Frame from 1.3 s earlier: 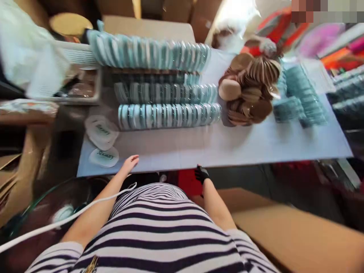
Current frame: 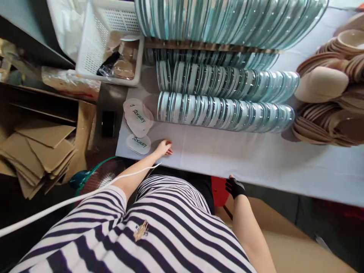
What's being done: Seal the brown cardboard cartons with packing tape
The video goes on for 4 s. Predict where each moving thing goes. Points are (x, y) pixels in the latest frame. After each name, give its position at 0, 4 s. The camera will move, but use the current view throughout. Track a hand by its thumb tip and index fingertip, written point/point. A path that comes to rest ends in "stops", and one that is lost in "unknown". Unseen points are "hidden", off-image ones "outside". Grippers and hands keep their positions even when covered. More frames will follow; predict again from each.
left hand: (171, 144)/(172, 143) (178, 149)/(177, 151)

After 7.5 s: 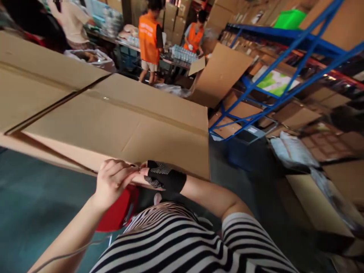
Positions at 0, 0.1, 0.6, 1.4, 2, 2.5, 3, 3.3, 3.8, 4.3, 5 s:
small metal cutter: (136, 168) (150, 166) (226, 145) (219, 137) (177, 112) (134, 87) (73, 77) (72, 80) (72, 77) (71, 77) (66, 80)
left hand: (136, 172)/(137, 169) (147, 166)/(147, 166) (220, 131)/(221, 134) (221, 126)/(220, 130) (182, 110)/(189, 109) (70, 93)/(74, 98) (66, 83)/(62, 83) (62, 83)/(71, 81) (56, 78)/(67, 77) (54, 80)/(61, 78) (45, 76)/(58, 75)
right hand: (141, 174)/(139, 175) (149, 172)/(146, 168) (227, 140)/(223, 149) (219, 131)/(218, 137) unknown

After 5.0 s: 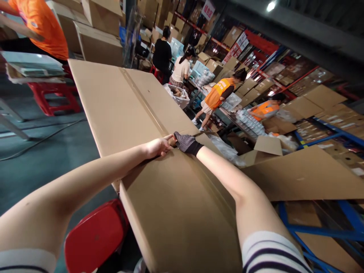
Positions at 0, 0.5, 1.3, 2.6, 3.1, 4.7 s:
small metal cutter: (173, 139) (202, 137) (177, 138) hidden (178, 140) (261, 207)
left hand: (171, 147)/(173, 136) (180, 146)/(185, 146) (175, 144)/(178, 145) (175, 144)/(176, 146) (176, 144)/(177, 146) (202, 161)/(194, 156)
right hand: (174, 140)/(174, 137) (204, 136)/(202, 133) (177, 140)/(176, 137) unknown

